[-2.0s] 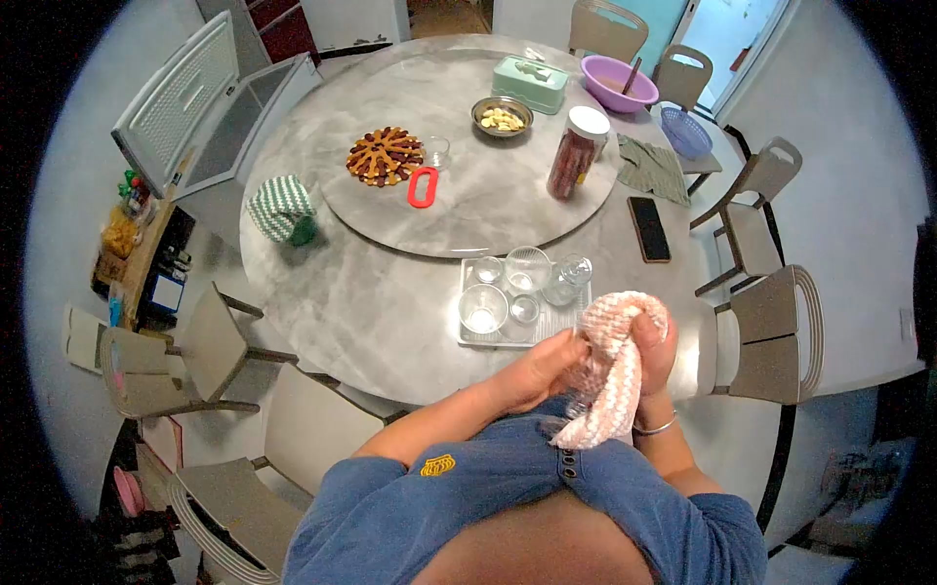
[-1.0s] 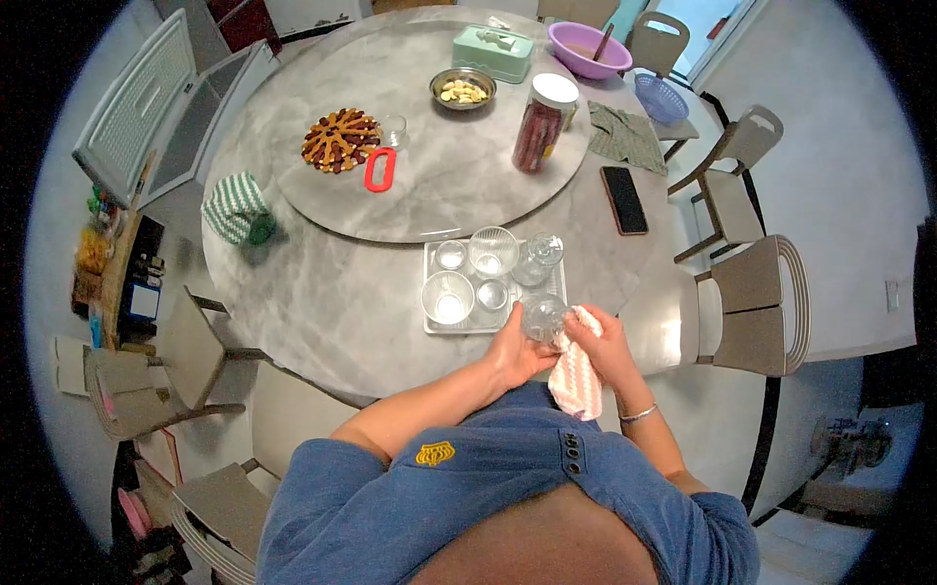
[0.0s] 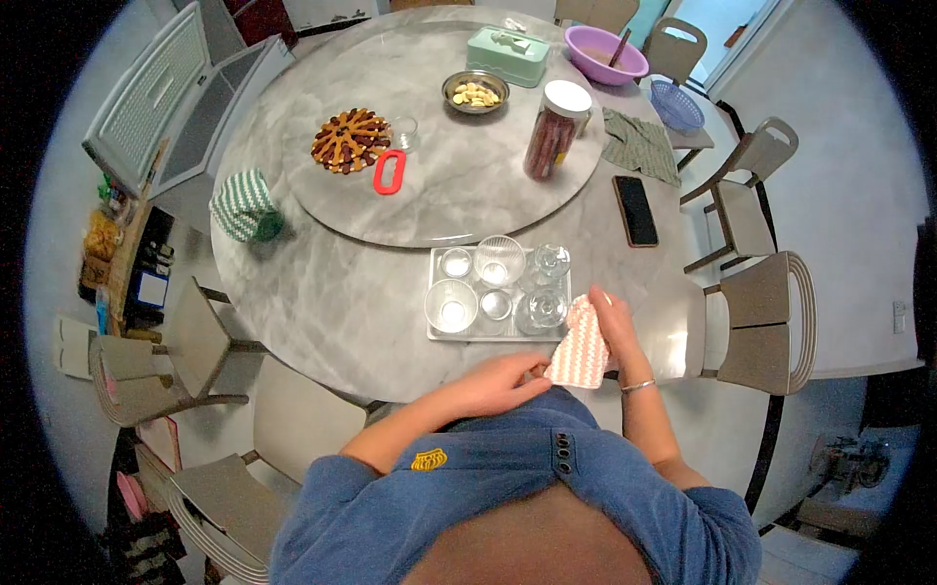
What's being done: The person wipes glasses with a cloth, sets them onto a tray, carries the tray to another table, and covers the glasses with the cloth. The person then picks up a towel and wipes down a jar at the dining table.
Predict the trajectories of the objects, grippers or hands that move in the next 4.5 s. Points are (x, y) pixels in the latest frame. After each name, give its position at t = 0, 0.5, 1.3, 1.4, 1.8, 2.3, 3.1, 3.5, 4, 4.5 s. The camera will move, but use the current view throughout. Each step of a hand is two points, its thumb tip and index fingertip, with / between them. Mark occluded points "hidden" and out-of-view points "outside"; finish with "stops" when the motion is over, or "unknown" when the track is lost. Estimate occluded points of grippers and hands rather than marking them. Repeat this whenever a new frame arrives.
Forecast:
pink and white striped cloth: (580, 348) (564, 349) (580, 364) (580, 364) (584, 365) (601, 366) (595, 489) (597, 531) (641, 569) (682, 555)
clear rectangular tray of glasses: (498, 294) (499, 294) (515, 314) (516, 315) (520, 317) (530, 319) (581, 412) (621, 461) (677, 517) (718, 512)
clear stemmed glass: (542, 310) (542, 310) (561, 335) (561, 335) (568, 334) (581, 338) (611, 465) (630, 515) (673, 559) (713, 548)
left hand: (546, 387)/(549, 364) (429, 274)/(424, 286) (453, 287)/(446, 305) (454, 289)/(447, 307) (453, 291)/(452, 310) (461, 292)/(459, 312) (551, 347)/(538, 362) (625, 405)/(613, 407) (697, 475)/(690, 474) (742, 475)/(739, 474)
right hand: (593, 291)/(583, 300) (563, 289)/(572, 284) (578, 314)/(581, 302) (580, 314)/(583, 303) (583, 313)/(583, 304) (596, 310)/(595, 303) (632, 442)/(635, 432) (642, 501)/(644, 498) (679, 551)/(680, 548) (709, 542)/(710, 540)

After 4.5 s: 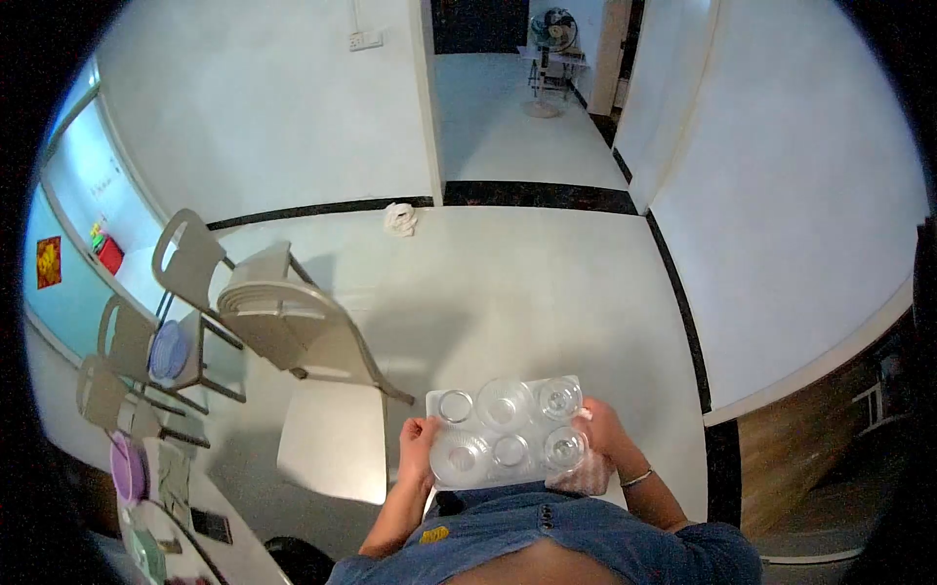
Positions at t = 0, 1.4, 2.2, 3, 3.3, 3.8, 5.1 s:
pink and white striped cloth: (584, 472) (574, 174) (547, 110) (509, 78) (499, 69) (479, 61) (393, 58)
clear rectangular tray of glasses: (507, 434) (533, 151) (516, 98) (483, 73) (473, 67) (456, 61) (375, 64)
clear stemmed glass: (565, 449) (563, 164) (538, 105) (501, 75) (490, 68) (470, 61) (385, 61)
left hand: (434, 419)/(431, 427) (495, 139)/(494, 144) (489, 90)/(488, 94) (461, 69)/(461, 73) (455, 65)/(455, 69) (441, 61)/(441, 63) (363, 68)/(364, 70)
right hand: (573, 419)/(573, 408) (566, 152)/(568, 153) (541, 100)/(543, 101) (501, 72)/(503, 73) (489, 64)/(490, 66) (468, 57)/(468, 59) (382, 58)/(382, 59)

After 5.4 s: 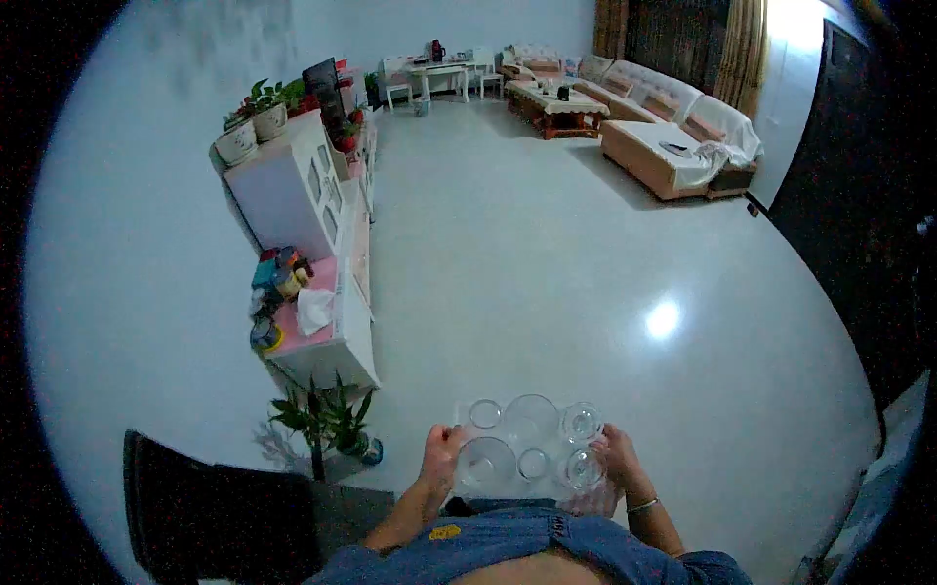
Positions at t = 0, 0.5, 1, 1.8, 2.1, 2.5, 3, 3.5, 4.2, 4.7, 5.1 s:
pink and white striped cloth: (594, 500) (583, 342) (555, 224) (515, 151) (501, 123) (489, 119) (486, 102) (488, 90) (494, 82) (486, 75) (482, 74)
clear rectangular tray of glasses: (529, 449) (525, 299) (507, 202) (483, 137) (476, 118) (468, 111) (469, 99) (472, 87) (481, 81) (474, 75) (472, 73)
clear stemmed glass: (583, 468) (571, 309) (541, 203) (505, 136) (494, 117) (483, 110) (482, 98) (483, 86) (491, 80) (483, 74) (479, 72)
left hand: (460, 429)/(456, 436) (471, 279)/(470, 289) (467, 191)/(467, 201) (457, 128)/(456, 133) (453, 115)/(452, 120) (448, 106)/(447, 110) (451, 96)/(451, 100) (458, 85)/(456, 87) (469, 81)/(468, 83) (463, 74)/(463, 77) (461, 72)/(460, 74)
right hand: (592, 438)/(596, 436) (578, 299)/(580, 297) (545, 200)/(549, 200) (510, 139)/(511, 139) (497, 115)/(499, 117) (487, 112)/(489, 113) (485, 97)/(488, 98) (486, 86)/(488, 87) (493, 79)/(494, 80) (485, 72)/(486, 73) (482, 72)/(483, 72)

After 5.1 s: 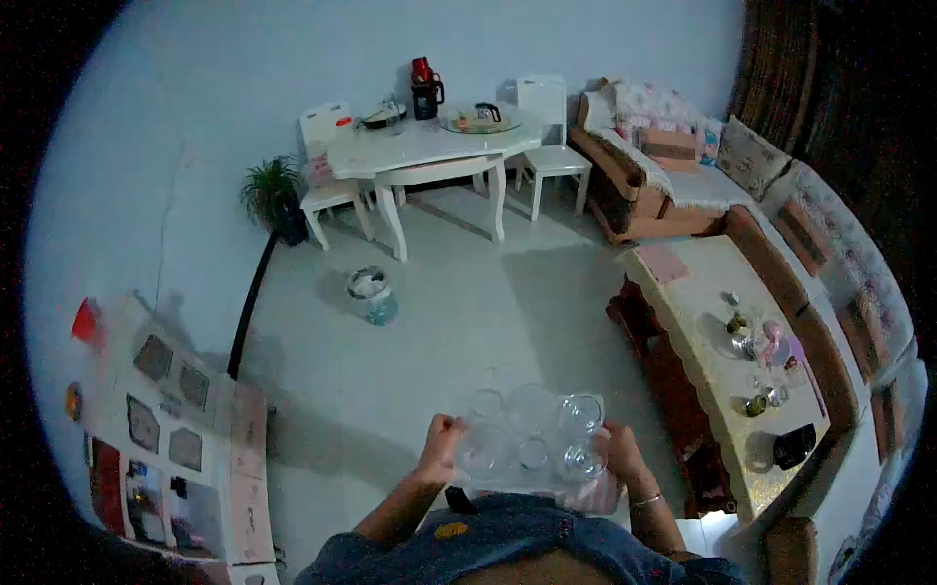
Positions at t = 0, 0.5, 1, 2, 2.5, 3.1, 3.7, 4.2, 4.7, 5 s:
pink and white striped cloth: (593, 496) (613, 336) (600, 244) (585, 137) (567, 127) (547, 112) (515, 115) stops
clear rectangular tray of glasses: (531, 442) (562, 268) (556, 180) (553, 105) (538, 95) (520, 88) (492, 94) (485, 93) stops
clear stemmed glass: (580, 459) (601, 311) (590, 221) (583, 132) (566, 117) (543, 107) (506, 114) (499, 112) stops
left hand: (462, 421)/(457, 428) (505, 276)/(501, 285) (520, 186)/(514, 193) (530, 122)/(527, 126) (522, 110)/(517, 112) (502, 100)/(500, 107) (471, 106)/(471, 112) (466, 100)/(466, 105) (458, 119)/(457, 124) (461, 112)/(458, 116)
right hand: (597, 440)/(598, 431) (609, 289)/(609, 286) (592, 214)/(594, 214) (579, 123)/(579, 124) (565, 113)/(565, 114) (542, 100)/(543, 103) (512, 105)/(513, 106) (505, 109)/(506, 109) stops

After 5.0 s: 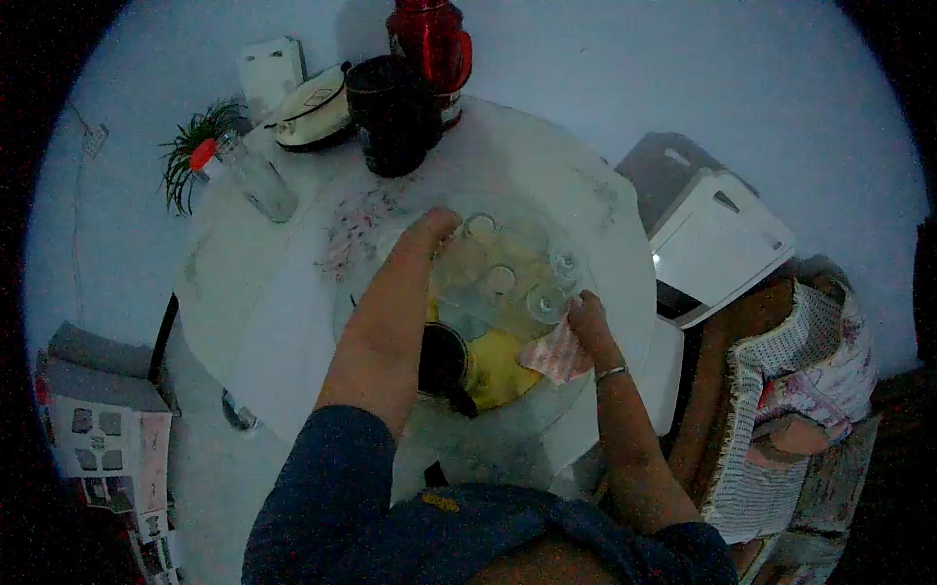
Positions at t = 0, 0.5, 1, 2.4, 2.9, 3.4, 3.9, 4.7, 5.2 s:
pink and white striped cloth: (558, 354) (592, 384) (541, 390) (534, 310) (571, 379) (581, 315) (527, 264) (513, 261) (526, 255)
clear rectangular tray of glasses: (501, 278) (480, 318) stops
left hand: (458, 229)/(452, 232) (388, 206)/(394, 196) (538, 383)/(548, 354) (522, 237)/(547, 232) (482, 339)/(517, 316) (479, 271)/(500, 261) (447, 227)/(462, 232) (391, 257)/(407, 250) (355, 312)/(351, 321)
right hand: (568, 300)/(580, 296) (605, 345)/(600, 339) (578, 362)/(557, 345) (604, 395)/(566, 352) (664, 448)/(655, 448) (674, 384)/(669, 359) (586, 332)/(568, 317) (591, 349)/(575, 335) (566, 395)/(572, 395)

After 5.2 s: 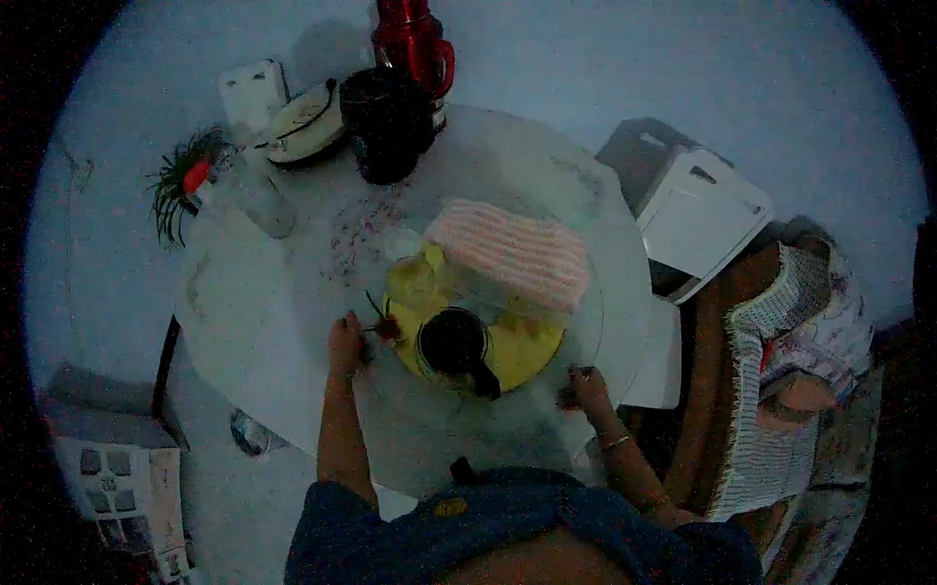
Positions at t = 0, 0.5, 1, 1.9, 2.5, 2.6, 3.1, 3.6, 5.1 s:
round glass turntable with gold center: (474, 314) (482, 292) (503, 224) (493, 181) (510, 196) (510, 196) (510, 196) hidden hidden
left hand: (356, 314)/(352, 324) (369, 305)/(365, 316) (407, 253)/(401, 259) (402, 188)/(402, 203) (372, 350)/(382, 355) (362, 401)/(375, 406) (441, 577)/(436, 575) outside outside
right hand: (567, 371)/(572, 372) (586, 332)/(586, 343) (607, 256)/(605, 264) (591, 195)/(593, 207) (619, 262)/(612, 271) (618, 273)/(613, 283) outside/(399, 578) (357, 573)/(359, 567) outside

